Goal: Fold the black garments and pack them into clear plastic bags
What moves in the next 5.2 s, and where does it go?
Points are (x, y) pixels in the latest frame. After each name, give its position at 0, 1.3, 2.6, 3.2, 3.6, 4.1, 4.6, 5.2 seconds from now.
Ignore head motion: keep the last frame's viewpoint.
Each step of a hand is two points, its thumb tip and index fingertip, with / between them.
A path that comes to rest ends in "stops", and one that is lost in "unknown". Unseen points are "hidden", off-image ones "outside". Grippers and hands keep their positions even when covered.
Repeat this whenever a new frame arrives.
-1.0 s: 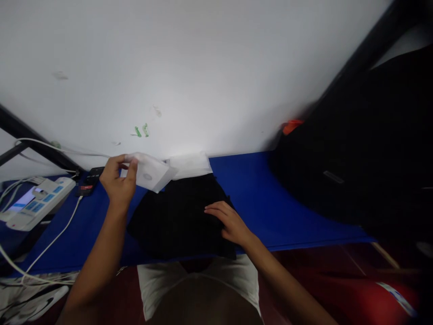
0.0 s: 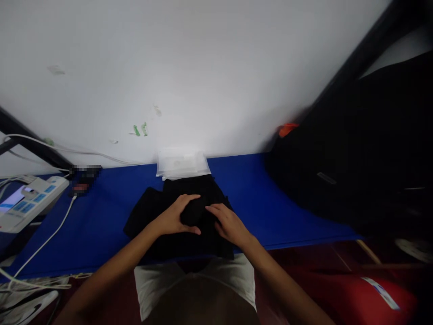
black garment: (194, 213) (188, 218) (183, 216) (183, 220) (186, 222) stops
left hand: (201, 232)/(202, 197) (177, 217)/(178, 200) (161, 202)/(158, 194) (150, 199)/(154, 198) (150, 229)/(153, 226) (163, 230)/(164, 207) (159, 254)/(160, 244) (179, 213)/(165, 195)
right hand: (220, 221)/(204, 209) (208, 220)/(202, 201) (203, 201)/(200, 191) (211, 201)/(211, 201) (225, 238)/(220, 240) (224, 237)/(213, 235) (225, 239)/(221, 240) (193, 215)/(199, 197)

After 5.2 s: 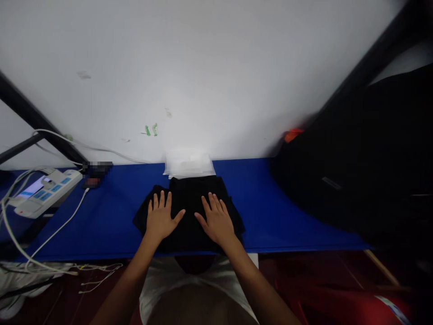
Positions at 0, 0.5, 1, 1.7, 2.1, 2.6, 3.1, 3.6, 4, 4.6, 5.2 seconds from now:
black garment: (191, 219) (194, 217) (194, 216) (194, 216) (194, 216) (194, 217) (193, 215) (193, 217) (193, 215) (195, 213) (198, 212)
left hand: (182, 210)/(170, 193) (188, 208)/(174, 191) (187, 208)/(173, 191) (186, 208)/(173, 191) (186, 208)/(174, 192) (186, 209)/(175, 192) (181, 221)/(181, 210) (162, 234)/(166, 236) (159, 238)/(161, 239) (168, 192)/(169, 187) (182, 213)/(186, 211)
right hand: (197, 213)/(202, 196) (201, 211)/(207, 196) (202, 211)/(208, 197) (202, 211)/(207, 198) (203, 211)/(207, 199) (204, 211)/(206, 199) (206, 216)/(205, 201) (227, 242)/(215, 221) (235, 230)/(226, 225) (222, 189)/(220, 183) (234, 205)/(230, 204)

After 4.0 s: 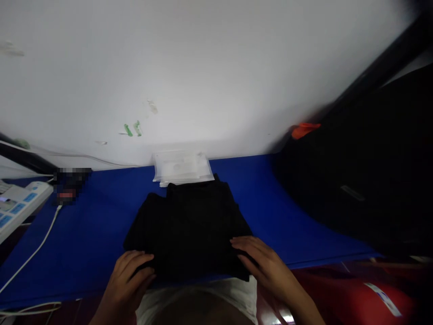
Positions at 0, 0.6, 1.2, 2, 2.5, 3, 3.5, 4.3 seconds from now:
left hand: (150, 270)/(153, 271) (158, 210)/(159, 203) (176, 240)/(180, 237) (146, 241)/(146, 247) (140, 241)/(136, 241) (149, 221)/(135, 203) (158, 228)/(147, 219) (151, 214)/(144, 215)
right hand: (240, 254)/(229, 247) (223, 201)/(219, 193) (238, 223)/(233, 222) (231, 219)/(230, 211) (232, 218)/(231, 209) (238, 213)/(234, 208) (236, 213)/(232, 209) (234, 215)/(231, 212)

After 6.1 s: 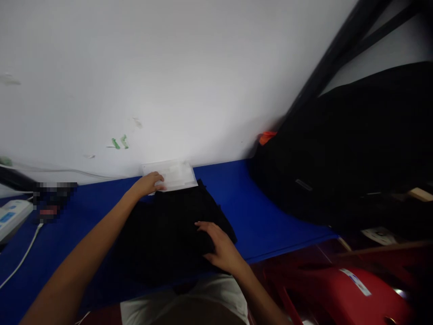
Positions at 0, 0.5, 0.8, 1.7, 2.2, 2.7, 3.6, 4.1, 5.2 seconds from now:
clear plastic bag with logo: (169, 175) (171, 176) (182, 202) (182, 207) (181, 208) (182, 211) (181, 214) (173, 217) (204, 171)
black garment: (196, 242) (197, 241) (199, 244) (192, 238) (188, 224) (186, 223) (188, 215) (173, 219) hidden
left hand: (164, 187)/(163, 183) (160, 186)/(161, 188) (177, 220)/(184, 218) (173, 242)/(198, 217) (173, 240)/(194, 212) (175, 241)/(187, 220) (160, 232)/(167, 233) (146, 230)/(149, 233) (137, 262)/(144, 260)
right hand: (207, 253)/(196, 234) (207, 250)/(197, 231) (206, 252)/(197, 238) (200, 236)/(183, 223) (185, 223)/(179, 216) (179, 224)/(173, 214) (166, 234)/(164, 234) (201, 213)/(196, 208) (190, 244)/(180, 221)

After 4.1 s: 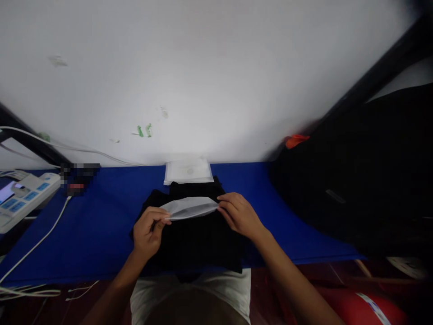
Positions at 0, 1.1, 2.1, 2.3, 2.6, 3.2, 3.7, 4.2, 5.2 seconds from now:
clear plastic bag with logo: (191, 209) (223, 168) stops
black garment: hidden (188, 226) (195, 218) (198, 220) (194, 223) (191, 225) (184, 221) (196, 224) (200, 226)
left hand: (165, 217)/(168, 221) (153, 245)/(159, 245) (176, 192)/(176, 191) (176, 210)/(176, 210) (161, 207)/(160, 199) (149, 225)/(146, 220) (130, 204)/(119, 196) (162, 216)/(155, 201) (187, 236)/(194, 218)
right hand: (219, 209)/(213, 203) (204, 238)/(196, 214) (221, 192)/(215, 190) (232, 206)/(226, 204) (240, 223)/(232, 222) (224, 214)/(224, 207) (231, 211)/(230, 206) stops

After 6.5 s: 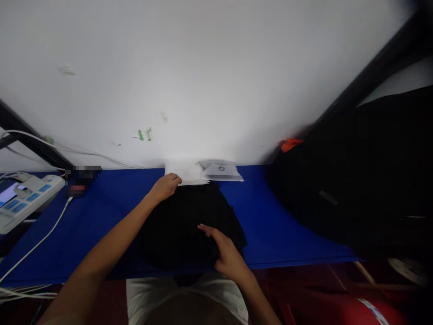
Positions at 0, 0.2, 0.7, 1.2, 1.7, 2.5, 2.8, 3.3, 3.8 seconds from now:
clear plastic bag with logo: (187, 174) (184, 186) (194, 205) (188, 205) (195, 214) (203, 211) (192, 216) (189, 227) (225, 169)
black garment: (200, 245) (202, 245) (198, 241) (198, 236) (199, 229) (208, 210) (192, 219) (189, 230) hidden
left hand: (175, 183)/(182, 185) (178, 199)/(184, 198) (180, 227)/(194, 220) (176, 235)/(201, 219) (185, 244)/(208, 230) (181, 231)/(187, 234) (166, 225)/(170, 227) (171, 236)/(172, 229) (163, 265)/(167, 240)
right hand: (219, 259)/(203, 239) (219, 259)/(206, 244) (212, 248)/(204, 247) (212, 247)/(195, 219) (196, 226)/(192, 213) (192, 234)/(184, 233) (220, 213)/(212, 212) (208, 225)/(193, 217) (229, 175)/(220, 164)

